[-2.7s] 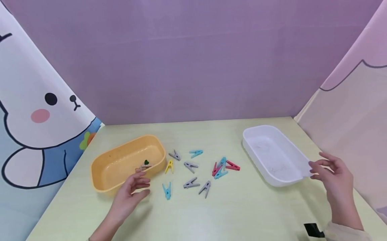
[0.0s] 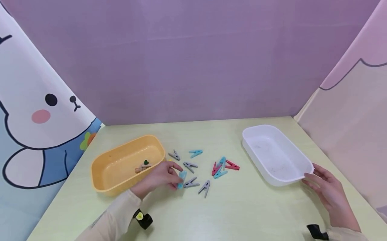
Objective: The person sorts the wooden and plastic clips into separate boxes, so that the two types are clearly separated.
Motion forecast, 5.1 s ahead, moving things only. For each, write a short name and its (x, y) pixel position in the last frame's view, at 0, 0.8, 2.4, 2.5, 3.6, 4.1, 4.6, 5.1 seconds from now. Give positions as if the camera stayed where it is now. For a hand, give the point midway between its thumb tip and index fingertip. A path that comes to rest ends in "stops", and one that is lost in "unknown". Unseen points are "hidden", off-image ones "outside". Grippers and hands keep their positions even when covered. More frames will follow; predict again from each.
light blue plastic clip: (182, 179) (205, 163) (264, 148) (268, 148) (277, 156) (274, 169) stops
left hand: (182, 177) (205, 161) (264, 147) (268, 148) (276, 157) (274, 160) (275, 157) (269, 153)

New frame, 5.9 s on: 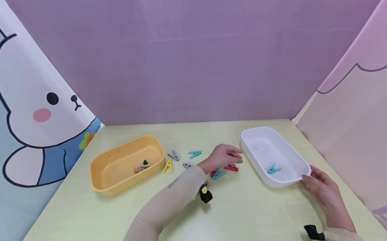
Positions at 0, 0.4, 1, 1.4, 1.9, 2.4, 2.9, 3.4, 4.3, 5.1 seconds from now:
yellow plastic clip: (169, 167) (169, 167) (169, 167) (169, 167) (169, 167) (171, 163) (174, 162) (180, 161) (184, 160) (193, 156)
left hand: (242, 157) (223, 162) (197, 167) (178, 171) (166, 174) (168, 170) (176, 167) (180, 162) (182, 162) (191, 159)

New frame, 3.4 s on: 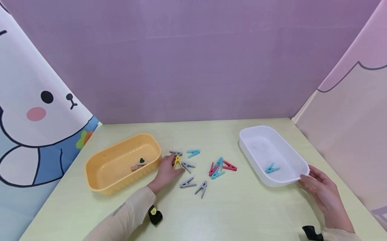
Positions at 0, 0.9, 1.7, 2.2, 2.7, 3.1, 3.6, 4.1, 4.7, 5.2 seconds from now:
yellow plastic clip: (178, 161) (182, 160) (191, 156) (200, 152) (210, 147) (221, 143) (235, 139) (248, 133) (266, 127) (270, 133)
left hand: (178, 162) (180, 162) (189, 158) (197, 154) (208, 148) (219, 144) (232, 140) (246, 135) (265, 129) (269, 134)

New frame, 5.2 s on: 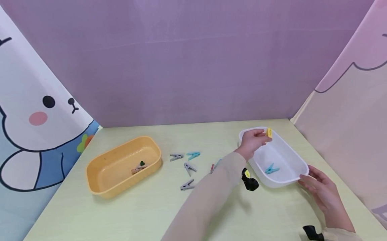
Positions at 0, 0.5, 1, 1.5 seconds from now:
yellow plastic clip: (269, 133) (270, 142) (266, 163) (266, 163)
left hand: (268, 135) (267, 142) (266, 147) (265, 145)

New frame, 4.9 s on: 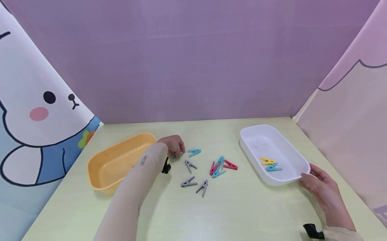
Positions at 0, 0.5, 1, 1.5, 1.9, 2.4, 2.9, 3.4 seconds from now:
gray plastic clip: (180, 154) (185, 148) (194, 143) (203, 138) (210, 137) (217, 136) (229, 138) (239, 139)
left hand: (180, 156) (186, 148) (196, 141) (205, 135) (211, 133) (218, 132) (229, 133) (239, 135)

